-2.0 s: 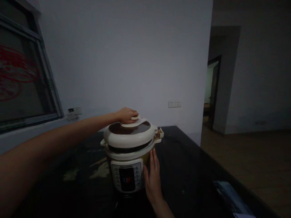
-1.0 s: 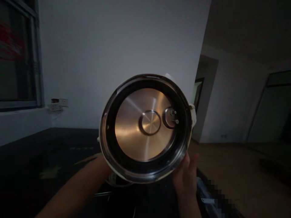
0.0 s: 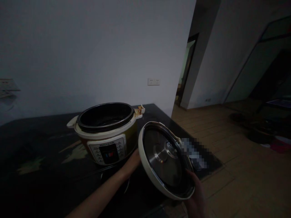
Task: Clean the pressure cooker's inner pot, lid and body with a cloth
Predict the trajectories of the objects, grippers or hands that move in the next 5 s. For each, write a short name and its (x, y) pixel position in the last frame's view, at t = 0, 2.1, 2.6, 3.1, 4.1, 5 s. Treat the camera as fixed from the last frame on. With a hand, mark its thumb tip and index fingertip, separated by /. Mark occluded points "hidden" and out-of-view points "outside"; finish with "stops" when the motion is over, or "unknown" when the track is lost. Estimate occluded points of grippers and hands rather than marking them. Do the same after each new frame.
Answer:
white-rimmed pressure cooker lid: (166, 160) (162, 153) stops
black-lined inner pot: (106, 117) (106, 117) (106, 117) (106, 117) (110, 116) (72, 77)

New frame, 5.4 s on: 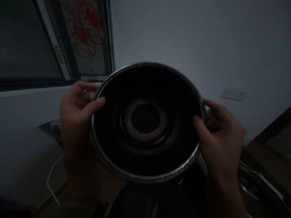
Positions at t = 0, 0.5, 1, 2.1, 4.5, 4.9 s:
black-lined inner pot: (148, 122) (128, 147) (131, 146) (132, 142) (133, 147) (131, 145)
dark cleaning cloth: hidden hidden hidden (172, 177) hidden (127, 186)
left hand: (108, 96)/(105, 88) (110, 131)/(106, 129) (116, 130)/(114, 128) (171, 204)/(180, 204) unknown
right hand: (195, 116)/(199, 100) (154, 138)/(155, 129) (154, 140)/(155, 130) (184, 173)/(180, 169) (146, 131)/(143, 124) (146, 126)/(137, 119)

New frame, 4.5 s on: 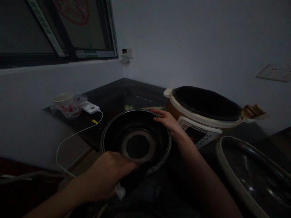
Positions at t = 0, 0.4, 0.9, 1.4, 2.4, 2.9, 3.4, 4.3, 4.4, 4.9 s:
black-lined inner pot: (136, 140) (134, 140) (134, 124) (141, 127) (144, 134) (142, 130) (139, 125) (135, 131) (135, 131) (129, 124)
dark cleaning cloth: hidden (130, 179) (138, 160) (141, 151) (120, 126) (137, 142) (132, 135) (123, 124) (128, 133) (152, 147)
right hand: (153, 120)/(150, 111) (153, 114)/(142, 105) (152, 104)/(137, 94) (153, 111)/(134, 100) (155, 115)/(134, 104) (158, 112)/(142, 100) (162, 110)/(149, 98) (155, 114)/(139, 100) (155, 114)/(139, 100) (153, 113)/(138, 99)

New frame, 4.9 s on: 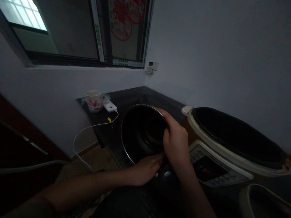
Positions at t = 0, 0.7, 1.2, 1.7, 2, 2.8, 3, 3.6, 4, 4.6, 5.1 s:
black-lined inner pot: (145, 136) (146, 138) (138, 132) (144, 132) (146, 133) (142, 130) (140, 130) (141, 128) (143, 129) stops
dark cleaning cloth: (158, 164) (143, 150) (131, 141) (156, 147) (144, 145) (129, 125) (140, 143) (155, 147) (140, 144) (134, 134) (157, 152)
left hand: (162, 161)/(170, 155) (146, 156)/(150, 147) (136, 147)/(140, 138) (161, 150)/(164, 140) (149, 150)/(151, 141) (131, 133)/(136, 125) (143, 150)/(147, 140) (163, 143)/(169, 138) (143, 148)/(148, 142) (136, 142)/(139, 135) (163, 162)/(167, 140)
right hand: (168, 128)/(157, 111) (169, 129)/(160, 115) (162, 124)/(158, 117) (172, 125)/(166, 115) (169, 124)/(171, 114) (164, 124)/(157, 111) (161, 122)/(154, 113) (162, 125)/(157, 109) (166, 125)/(161, 109) (167, 126)/(162, 112) (167, 126)/(164, 109)

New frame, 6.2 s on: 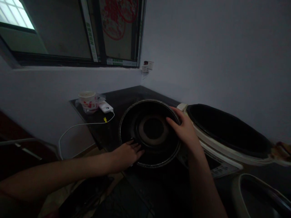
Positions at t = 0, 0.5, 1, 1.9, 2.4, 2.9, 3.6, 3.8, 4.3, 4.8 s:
black-lined inner pot: (150, 133) (145, 132) (142, 128) (142, 126) (135, 129) (133, 129) (142, 133) stops
dark cleaning cloth: (136, 150) (130, 144) (129, 132) (154, 144) (121, 119) (130, 131) (145, 150) (139, 149) (134, 142) (153, 151)
left hand: (135, 158)/(145, 152) (127, 156)/(139, 147) (133, 139)/(135, 136) (160, 141)/(167, 142) (122, 127)/(128, 125) unknown
right hand: (168, 118)/(166, 108) (166, 123)/(159, 107) (165, 123)/(159, 107) (165, 124)/(160, 109) (160, 125)/(155, 109) (159, 124)/(154, 109) (166, 121)/(161, 109) (164, 121)/(158, 107) (163, 119)/(156, 108) (165, 118)/(159, 108)

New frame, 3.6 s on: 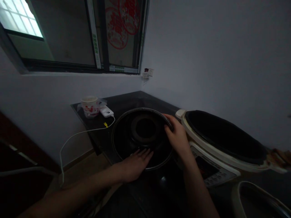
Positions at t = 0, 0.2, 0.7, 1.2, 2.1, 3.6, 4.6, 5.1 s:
black-lined inner pot: (142, 138) (143, 138) (145, 140) (145, 138) (146, 137) (141, 134) (147, 133) (147, 134)
dark cleaning cloth: (145, 156) (139, 154) (134, 147) (152, 157) (139, 160) (156, 147) (136, 126) (155, 126)
left hand: (139, 169)/(153, 154) (133, 167)/(148, 154) (138, 163)/(140, 152) (159, 153)/(165, 152) (142, 163)/(148, 157) (166, 138)/(174, 137) (139, 134)/(143, 124) (159, 132)/(163, 124)
right hand: (166, 126)/(161, 115) (164, 127)/(158, 113) (163, 125)/(156, 114) (165, 123)/(159, 114) (165, 123)/(161, 116) (156, 121)/(153, 115) (165, 120)/(163, 113) (166, 120)/(164, 114)

